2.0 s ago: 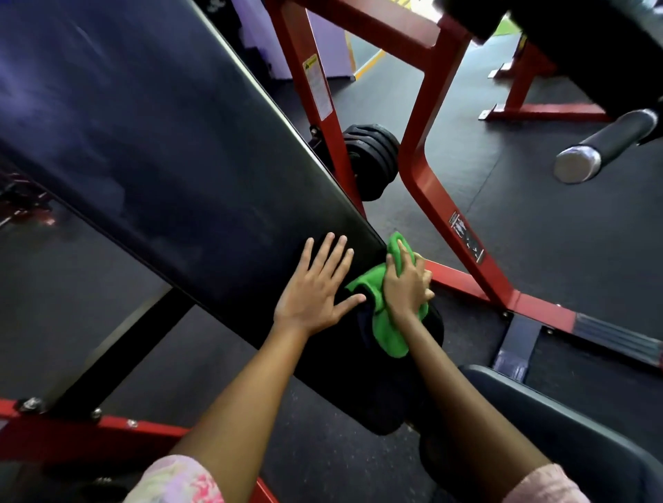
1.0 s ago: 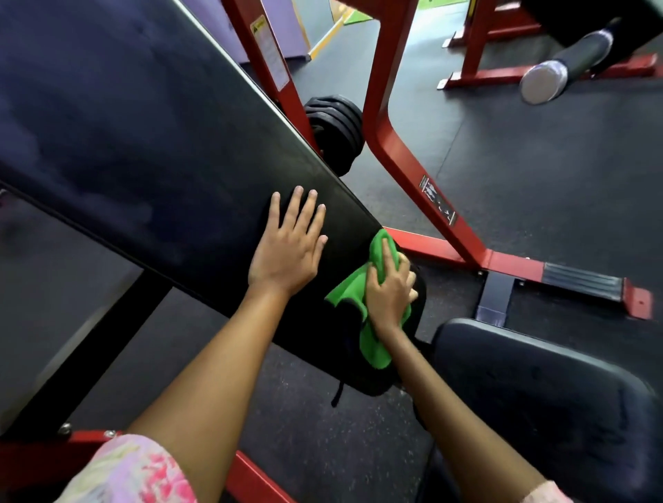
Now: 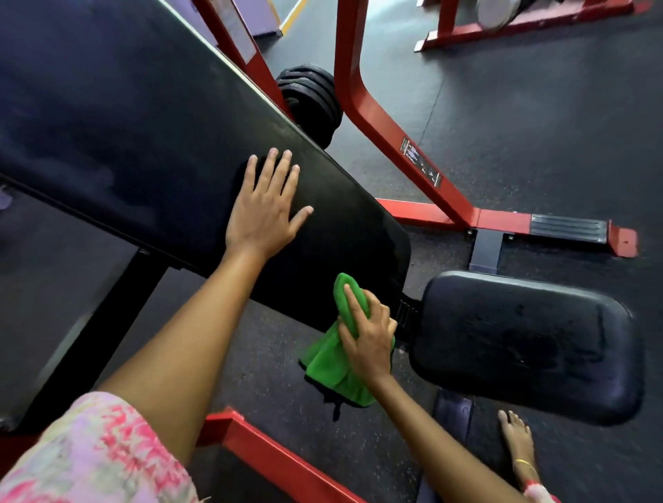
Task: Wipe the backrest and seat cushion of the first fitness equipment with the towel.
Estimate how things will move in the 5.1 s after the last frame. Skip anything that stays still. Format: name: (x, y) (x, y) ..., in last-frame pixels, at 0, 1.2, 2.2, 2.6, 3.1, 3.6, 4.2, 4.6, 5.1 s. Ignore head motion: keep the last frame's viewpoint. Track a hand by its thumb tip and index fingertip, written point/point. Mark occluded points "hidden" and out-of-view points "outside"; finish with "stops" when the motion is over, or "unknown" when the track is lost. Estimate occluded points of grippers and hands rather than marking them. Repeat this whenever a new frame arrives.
green towel: (341, 347) (374, 310) (398, 266) (399, 276) (399, 275) (383, 255) (312, 254) (304, 253) (304, 216)
left hand: (309, 205)/(290, 163) (348, 275)/(334, 234) (347, 276)/(333, 234) (347, 277)/(333, 235) (349, 277)/(334, 237) (353, 284)/(343, 236) (247, 251)/(223, 201) (127, 172)/(59, 153) (110, 174)/(61, 157)
right hand: (345, 316)/(355, 283) (380, 278)/(391, 253) (399, 240)/(407, 219) (403, 246)/(410, 225) (407, 240)/(413, 225) (377, 214)/(379, 188) (291, 228)/(272, 192) (271, 245)/(235, 223) (271, 211)/(237, 184)

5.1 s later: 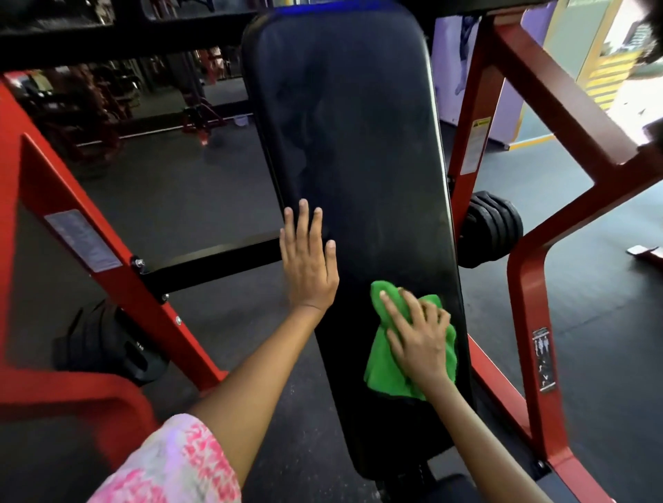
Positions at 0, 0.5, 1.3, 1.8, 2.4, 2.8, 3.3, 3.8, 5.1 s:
green towel: (407, 347) (387, 302) (343, 265) (311, 162) (305, 71) (349, 67) (396, 66) (406, 71) (421, 207)
left hand: (325, 234)/(312, 206) (310, 235)/(289, 210) (254, 223)/(264, 199) (243, 137)/(256, 133) (224, 32)/(237, 33) outside outside/(299, 15) outside/(344, 27) (457, 159)/(450, 129)
right hand: (389, 320)/(384, 288) (369, 275)/(370, 237) (307, 247)/(280, 213) (276, 147)/(249, 105) (246, 23)/(249, 5) outside outside outside (442, 161)/(449, 148)

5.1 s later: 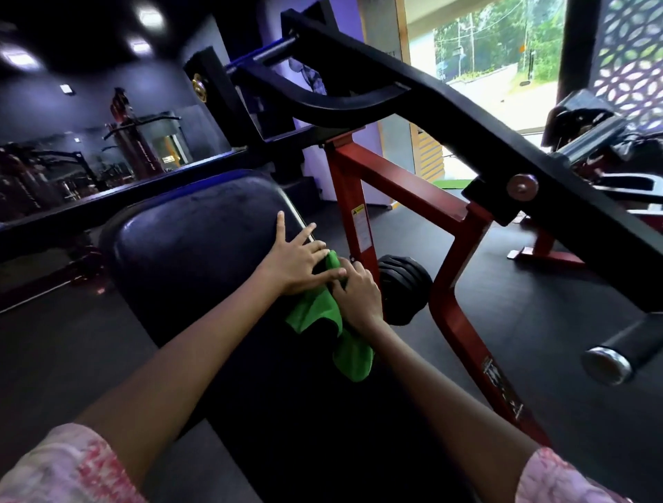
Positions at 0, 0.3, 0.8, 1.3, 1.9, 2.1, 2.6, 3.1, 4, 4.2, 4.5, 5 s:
green towel: (334, 319) (365, 365) (390, 404) (424, 458) outside outside outside outside outside outside outside outside
left hand: (345, 274)/(330, 246) (373, 323)/(358, 288) (403, 365)/(382, 324) (442, 421)/(406, 375) (482, 479)/(433, 419) (486, 486)/(441, 424) outside/(455, 450) outside outside outside outside outside
right hand: (335, 275)/(336, 261) (363, 319)/(362, 302) (388, 358)/(387, 338) (421, 407)/(414, 386) (462, 470)/(454, 448) (458, 468)/(448, 442) outside/(473, 485) outside/(473, 500) outside outside outside outside

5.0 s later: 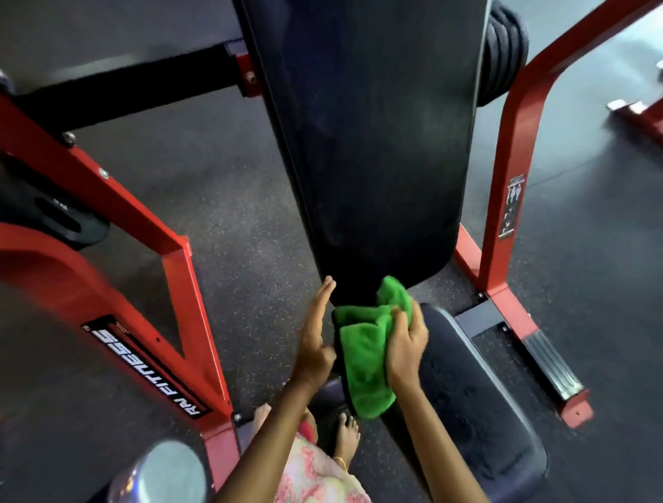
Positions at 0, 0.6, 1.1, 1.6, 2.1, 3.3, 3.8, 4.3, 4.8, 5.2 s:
green towel: (370, 345) (360, 272) (364, 232) (338, 77) (334, 64) outside (408, 60) (425, 268) (445, 449) outside
left hand: (345, 336)/(336, 283) (335, 308)/(330, 276) (335, 260)/(308, 248) (349, 216)/(285, 211) (347, 165)/(264, 152) outside outside (405, 195)/(421, 198) (407, 406)/(399, 410) (400, 497)/(389, 485)
right hand: (397, 301)/(393, 286) (355, 237)/(356, 213) (323, 229)/(295, 223) (287, 85)/(247, 68) (281, 75)/(235, 52) outside outside (413, 214)/(397, 213) (470, 442)/(459, 427) outside

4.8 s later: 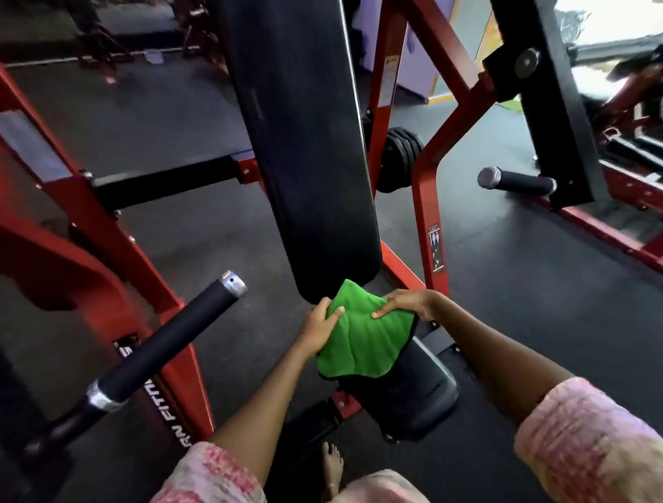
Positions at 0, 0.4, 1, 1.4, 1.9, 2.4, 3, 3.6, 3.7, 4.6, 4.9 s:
green towel: (363, 332) (376, 398) (460, 433) (448, 429) (447, 407) (433, 401) (421, 412) (430, 394) (428, 408) (436, 395) (426, 390)
left hand: (341, 312)/(337, 316) (344, 370)/(340, 376) (434, 430)/(416, 424) (416, 410)/(404, 405) (414, 394)/(411, 385) (401, 381)/(399, 382) (383, 369)/(379, 364) (381, 359)/(377, 341) (378, 355)/(373, 339) (366, 334)/(348, 326) (367, 333)/(349, 328)
right hand: (372, 320)/(369, 321) (406, 367)/(392, 375) (466, 417)/(459, 400) (466, 423)/(476, 401) (456, 407)/(486, 387) (409, 379)/(432, 371) (416, 390)/(437, 375) (414, 377)/(427, 359) (409, 392)/(417, 370) (420, 371)/(427, 353) (405, 375)/(409, 353)

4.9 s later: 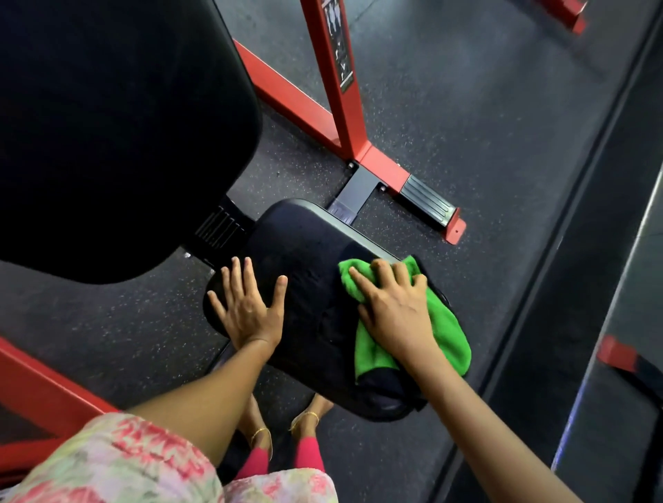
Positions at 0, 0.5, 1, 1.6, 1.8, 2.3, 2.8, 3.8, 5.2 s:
green towel: (404, 327) (391, 306) (361, 274) (353, 282) (334, 253) (323, 246) (317, 247) (311, 237) (290, 329)
left hand: (282, 278)/(242, 259) (280, 276)/(243, 258) (279, 276)/(243, 258) (279, 277)/(242, 259) (276, 277)/(242, 258) (272, 277)/(242, 258) (275, 274)/(244, 258) (236, 283)/(208, 273) (155, 312)/(198, 294)
right hand: (364, 311)/(362, 273) (351, 275)/(355, 241) (333, 249)/(336, 220) (318, 267)/(314, 239) (306, 227)/(309, 204) (288, 236)/(283, 214) (282, 239)/(268, 221) (267, 234)/(251, 217) (240, 351)/(218, 344)

